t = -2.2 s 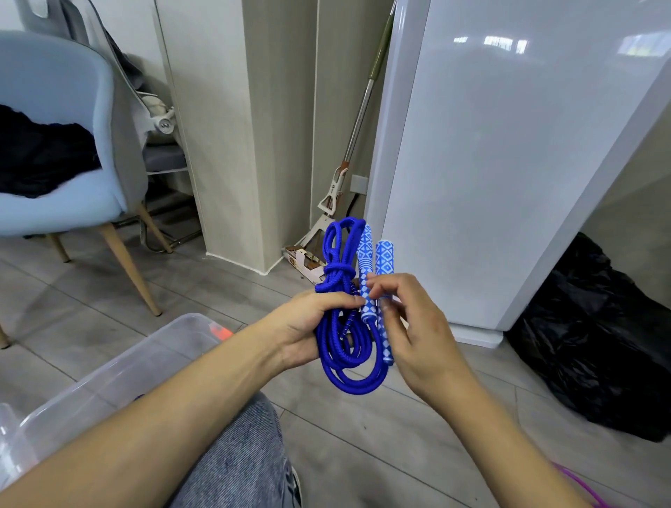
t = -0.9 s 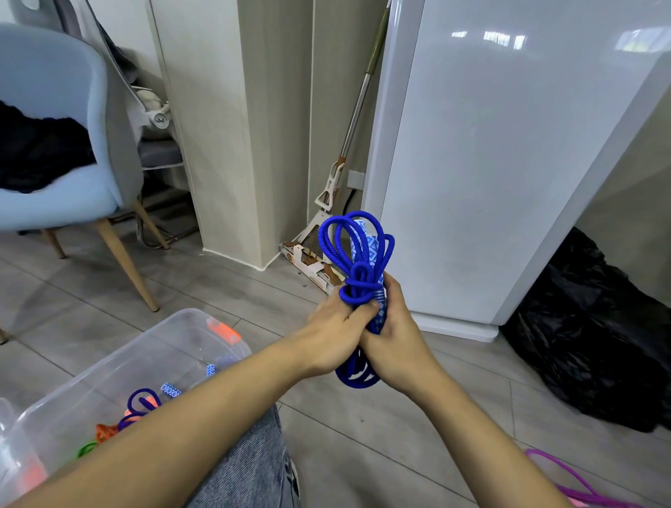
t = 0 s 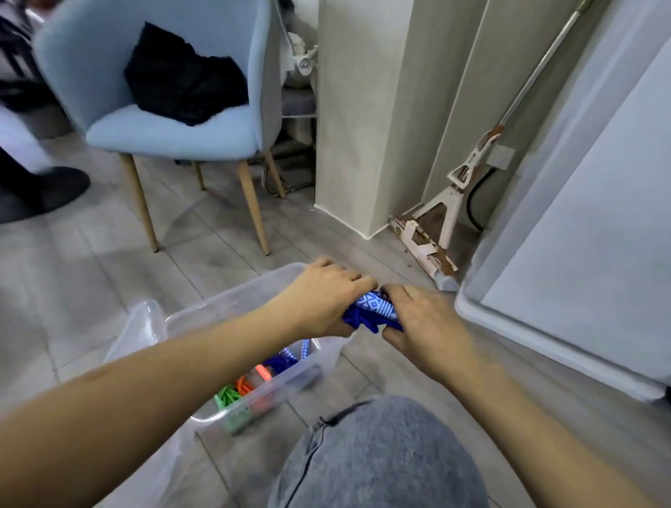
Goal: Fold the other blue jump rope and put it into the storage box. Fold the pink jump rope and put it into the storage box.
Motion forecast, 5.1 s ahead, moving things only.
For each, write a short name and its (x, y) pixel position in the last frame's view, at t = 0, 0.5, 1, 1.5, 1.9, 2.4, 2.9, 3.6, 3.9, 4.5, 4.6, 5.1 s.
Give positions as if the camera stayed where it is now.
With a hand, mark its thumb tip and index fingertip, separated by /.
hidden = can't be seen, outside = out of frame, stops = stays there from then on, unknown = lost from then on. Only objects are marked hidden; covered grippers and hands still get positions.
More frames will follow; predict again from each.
blue jump rope with patterned handles: (371, 311) (296, 280) (298, 290) (281, 303) (280, 327) (302, 303) (302, 303) hidden hidden hidden hidden hidden
left hand: (349, 329)/(364, 293) (275, 303)/(278, 266) (305, 352)/(313, 339) (284, 349)/(274, 339) (279, 349)/(271, 341) (303, 310)/(299, 295) (404, 275)/(409, 250) outside outside outside outside outside
right hand: (379, 323)/(379, 287) (316, 308)/(321, 294) (313, 318)/(320, 304) (298, 331)/(301, 317) (293, 359)/(298, 335) (321, 304)/(321, 277) (441, 274)/(445, 236) outside outside outside outside outside

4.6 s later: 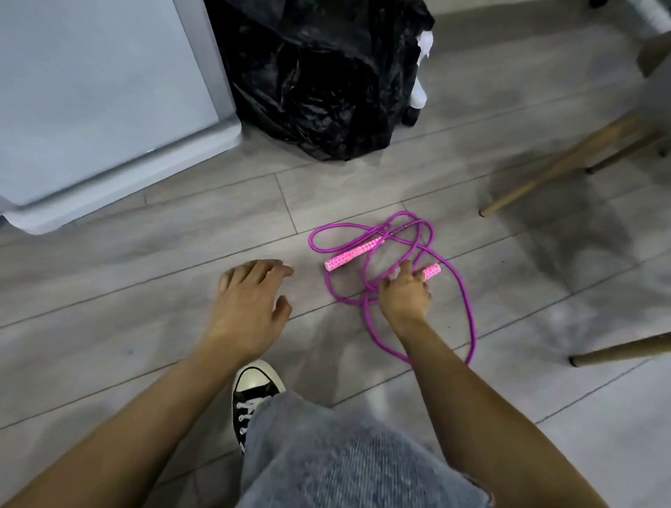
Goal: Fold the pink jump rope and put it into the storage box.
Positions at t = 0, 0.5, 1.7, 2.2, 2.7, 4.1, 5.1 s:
pink jump rope: (388, 267) (378, 266) (267, 272) (239, 275) outside hidden hidden
left hand: (281, 302)/(288, 278) (278, 313)/(281, 294) (251, 311)/(252, 292) (230, 293)/(239, 287) outside unknown
right hand: (387, 279)/(405, 265) (350, 303)/(352, 291) (299, 315)/(298, 298) (297, 256)/(298, 216) (152, 187)/(171, 212) unknown

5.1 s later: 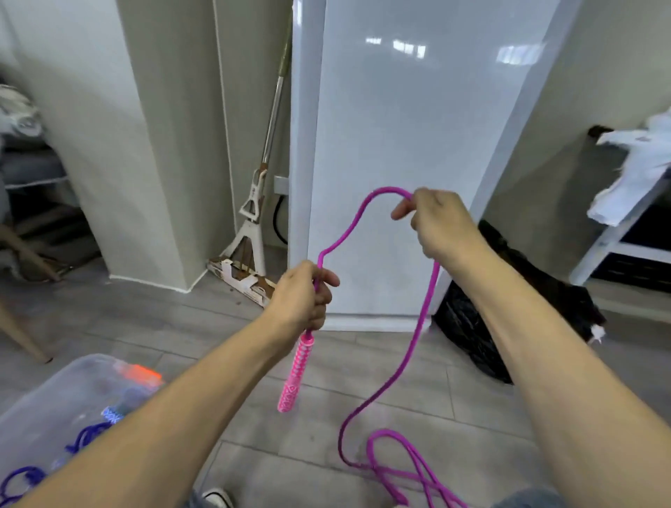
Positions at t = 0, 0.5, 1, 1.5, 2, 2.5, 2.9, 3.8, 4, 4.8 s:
pink jump rope: (414, 340) (387, 336) (340, 293) (322, 286) (312, 313) (342, 299) (301, 259) (334, 278) (334, 280) (251, 255)
left hand: (319, 276)/(335, 283) (323, 260)/(338, 272) (341, 270)/(351, 281) (286, 237)/(300, 239) (293, 248)/(303, 254) (345, 286)/(351, 289) (292, 251)/(302, 252) (336, 276)/(348, 276) (334, 272)/(345, 271) (236, 234)/(248, 233)
right hand: (417, 201)/(392, 220) (399, 258)/(381, 265) (350, 276)/(350, 294) (348, 300)/(341, 322) (368, 282)/(367, 299) (355, 277)/(352, 286) (377, 282)/(374, 297) (345, 274)/(345, 290) (346, 278)/(342, 292) (353, 330)/(357, 356)

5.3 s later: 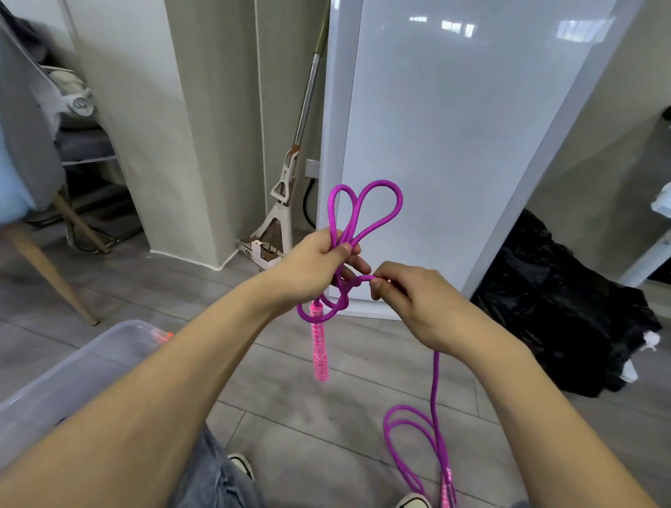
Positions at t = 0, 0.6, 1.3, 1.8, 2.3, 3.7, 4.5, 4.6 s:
pink jump rope: (342, 262) (358, 273) (321, 237) (365, 254) (285, 223) (328, 232) (355, 251) (355, 252)
left hand: (345, 242)/(356, 252) (365, 266)/(366, 284) (323, 228)/(337, 233) (369, 248)/(387, 257) (273, 211)/(285, 212) (320, 222)/(323, 235) (361, 246)/(373, 251) (365, 249)/(379, 251)
right hand: (373, 278)/(373, 297) (376, 264)/(388, 283) (398, 246)/(389, 264) (375, 255)/(368, 271) (382, 295)/(385, 324) (391, 263)/(395, 289) (377, 250)/(369, 269) (376, 252)/(367, 269)

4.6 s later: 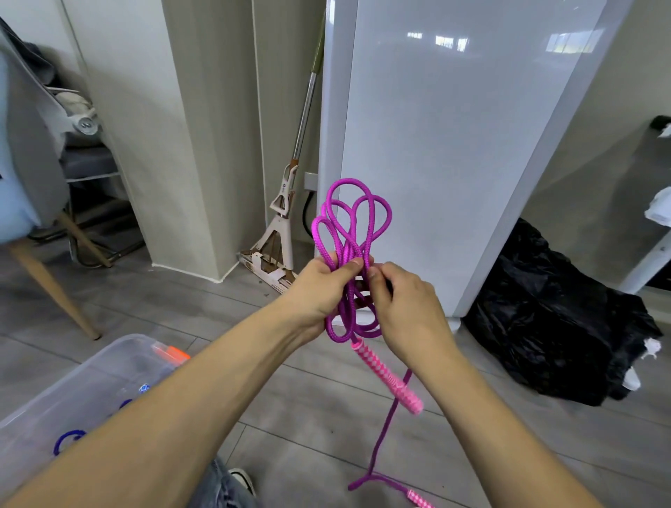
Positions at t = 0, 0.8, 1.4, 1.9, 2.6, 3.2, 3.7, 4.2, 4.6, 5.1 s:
pink jump rope: (351, 265) (249, 244) (358, 277) (280, 230) (350, 274) (314, 251) (268, 242) (327, 277) (362, 316) (374, 329)
left hand: (361, 262)/(374, 264) (245, 219)/(252, 231) (373, 267)/(375, 281) (284, 223)/(290, 232) (361, 266)/(370, 273) (313, 237)/(324, 240) (276, 223)/(283, 231) (323, 288)/(323, 283) (343, 303)/(345, 302) (352, 310)/(352, 317)
right hand: (371, 265)/(363, 281) (402, 323)/(412, 348) (381, 273)/(389, 297) (411, 285)/(415, 307) (363, 279)/(370, 299) (363, 293)/(370, 323) (379, 316)/(385, 330) (390, 290)/(389, 289) (385, 305)/(382, 300) (388, 287)/(389, 290)

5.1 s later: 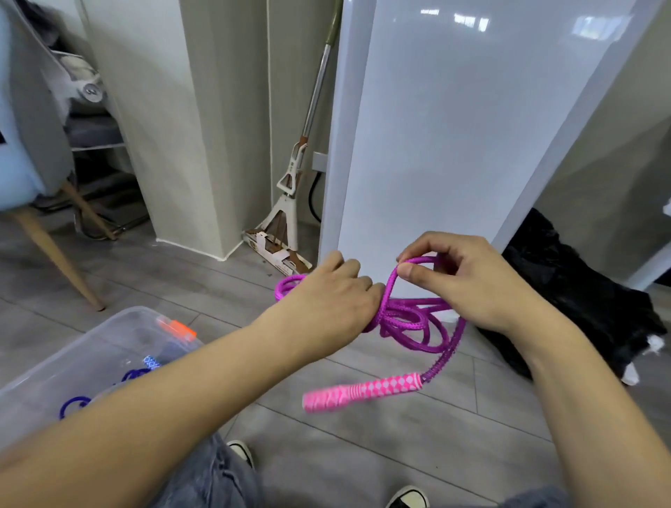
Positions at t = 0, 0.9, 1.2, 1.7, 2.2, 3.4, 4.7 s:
pink jump rope: (384, 310) (389, 285) (383, 280) (380, 321) (393, 319) (395, 345) (331, 249)
left hand: (362, 289)/(361, 297) (380, 279)/(396, 257) (385, 282)/(385, 265) (376, 316)/(367, 302) (395, 316)/(379, 306) (390, 331)/(389, 340) (331, 244)/(338, 265)
right hand: (401, 268)/(401, 271) (390, 261)/(388, 291) (394, 260)/(390, 292) (421, 304)/(421, 302) (426, 274)/(432, 275) (405, 280)/(414, 278) (368, 273)/(364, 254)

